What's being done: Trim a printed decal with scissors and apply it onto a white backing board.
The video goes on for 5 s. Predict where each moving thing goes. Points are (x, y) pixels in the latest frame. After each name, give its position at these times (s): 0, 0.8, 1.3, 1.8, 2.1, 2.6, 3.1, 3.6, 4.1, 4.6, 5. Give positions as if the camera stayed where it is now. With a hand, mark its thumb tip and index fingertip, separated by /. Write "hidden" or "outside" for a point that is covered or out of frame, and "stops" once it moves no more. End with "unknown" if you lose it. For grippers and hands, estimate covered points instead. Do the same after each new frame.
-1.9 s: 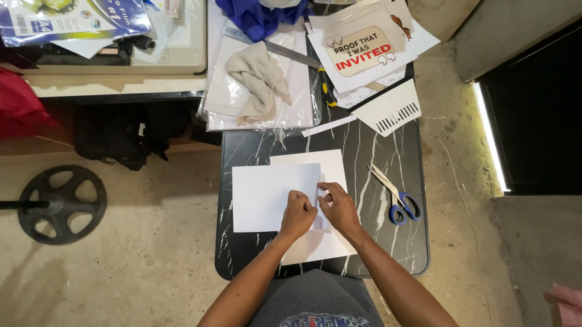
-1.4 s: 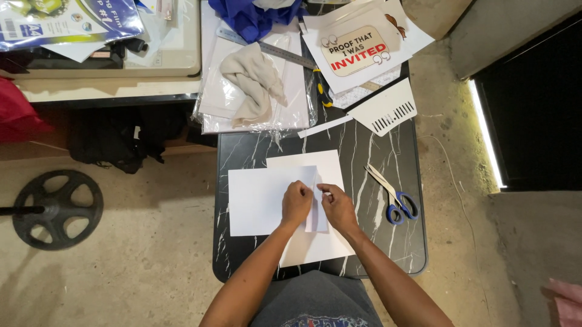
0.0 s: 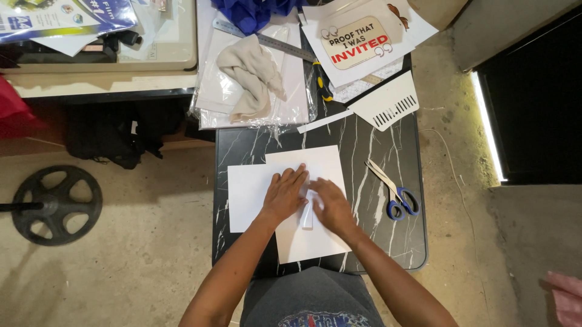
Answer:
blue "Sana All Mahal" printed decal: (270, 198) (270, 198) (273, 198) (274, 197) (295, 211) (316, 219) (310, 212) (311, 204) stops
left hand: (305, 203)/(306, 172) (306, 204)/(301, 163) (305, 203)/(301, 164) (308, 212)/(305, 193) (302, 221)/(314, 204) (283, 182)/(297, 183) (280, 184)/(278, 188) (281, 179)/(273, 185) (280, 185)/(270, 181) (282, 202)/(277, 182) (282, 202)/(276, 181)
right hand: (315, 200)/(310, 188) (320, 190)/(310, 171) (326, 246)/(313, 225) (342, 218)/(341, 203) (343, 210)/(357, 178) (348, 185)/(346, 177) (333, 177)/(338, 175) (330, 169)/(340, 160) (300, 201)/(305, 175) stops

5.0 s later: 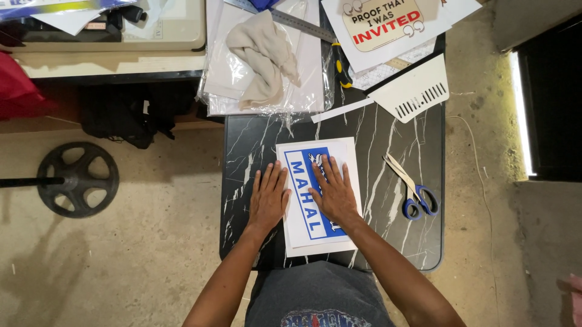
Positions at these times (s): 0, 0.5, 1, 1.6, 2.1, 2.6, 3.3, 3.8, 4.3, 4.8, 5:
left hand: (290, 190)/(284, 168) (291, 191)/(284, 169) (291, 191)/(285, 169) (291, 190)/(285, 167) (291, 192)/(286, 168) (291, 191)/(286, 168) (292, 192)/(286, 169) (294, 188)/(288, 167) (315, 177)/(316, 153) (286, 181)/(286, 153) (290, 178)/(289, 153)
right hand: (309, 190)/(315, 165) (308, 187)/(314, 161) (308, 187)/(315, 161) (308, 187)/(316, 160) (309, 188)/(315, 161) (308, 188)/(316, 160) (309, 189)/(319, 156) (308, 188)/(319, 156) (315, 183)/(320, 156) (309, 182)/(317, 157) (290, 175)/(287, 149)

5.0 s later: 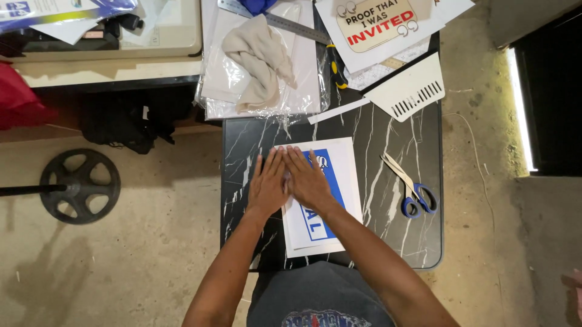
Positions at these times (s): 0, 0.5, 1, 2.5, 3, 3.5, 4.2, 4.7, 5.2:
blue "Sana All Mahal" printed decal: (317, 195) (320, 194) (321, 194) (293, 196) (289, 198) stops
white backing board: (319, 196) (319, 196) (319, 196) (291, 199) (287, 200) stops
white squeegee with black edge: (407, 88) (407, 88) (407, 88) (407, 86) (446, 91) (363, 203) (348, 201) (367, 198) (348, 202)
left hand: (288, 179)/(286, 155) (286, 181)/(284, 154) (299, 183)/(290, 157) (305, 167)/(309, 162) (317, 207)/(315, 187) stops
right hand: (288, 176)/(285, 151) (330, 173)/(336, 147) (331, 174)/(338, 148) (400, 99)/(430, 97) (456, 103)/(472, 90) (365, 199)/(373, 192) (355, 193)/(369, 184) (373, 189)/(388, 177) (355, 193)/(368, 184)

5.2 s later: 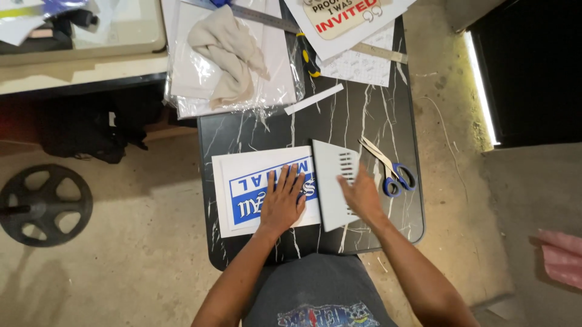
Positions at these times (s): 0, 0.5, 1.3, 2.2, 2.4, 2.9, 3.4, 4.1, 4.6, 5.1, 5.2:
blue "Sana All Mahal" printed decal: (273, 191) (271, 188) (286, 187) (317, 176) (318, 177) (316, 175) (364, 221) (366, 227) (355, 218) (333, 185) (336, 187)
white backing board: (270, 192) (268, 189) (284, 188) (316, 174) (316, 174) (316, 174) (316, 174) (323, 171) (321, 174) stops
white squeegee with black edge: (336, 184) (338, 179) (373, 187) (346, 219) (345, 217) (343, 213) hidden hidden (356, 232) (343, 221) (347, 222)
left hand: (304, 196)/(301, 172) (301, 195)/(299, 174) (258, 202)/(233, 168) (280, 167)/(279, 129) (280, 167)/(281, 131) (285, 153)/(283, 130) (325, 207)/(319, 195) (322, 204)/(319, 200) (318, 196)/(318, 191) (306, 174)/(306, 172) (305, 174)/(306, 170)
right hand: (340, 179)/(352, 169) (341, 173)/(352, 167) (386, 205)/(385, 194) (358, 234)/(334, 217) (358, 234)/(335, 219) (354, 227)/(333, 214) (356, 227)/(339, 213) (352, 228)/(342, 210) (350, 236)/(346, 220) (358, 238)/(337, 221) (356, 235)/(338, 220)

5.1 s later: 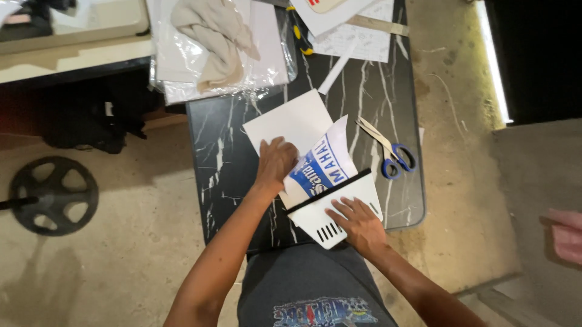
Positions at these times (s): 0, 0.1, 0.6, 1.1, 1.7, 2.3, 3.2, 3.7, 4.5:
blue "Sana All Mahal" printed decal: (323, 173) (326, 174) (314, 172) (310, 163) (304, 162) (300, 156) (308, 184) (308, 181) (310, 179)
white backing board: (308, 160) (308, 160) (308, 160) (308, 160) (308, 160) (308, 160) (310, 178) stops
white squeegee with black edge: (335, 209) (338, 211) (335, 213) (325, 192) (319, 184) (314, 173) (318, 193) (316, 185) (327, 205)
left hand: (294, 161)/(294, 160) (294, 162)/(295, 158) (293, 160)/(289, 155) (280, 142)/(279, 144) (271, 129)/(271, 127) (270, 125)/(265, 122) (275, 127)/(268, 123) (280, 138)/(271, 133) (277, 139)/(272, 130)
right hand: (350, 226)/(328, 210) (347, 223)/(329, 208) (349, 226)/(325, 211) (340, 206)/(316, 192) (332, 194)/(311, 181) (326, 185)/(305, 171) (336, 205)/(312, 192) (330, 200)/(309, 184) (340, 211)/(319, 198)

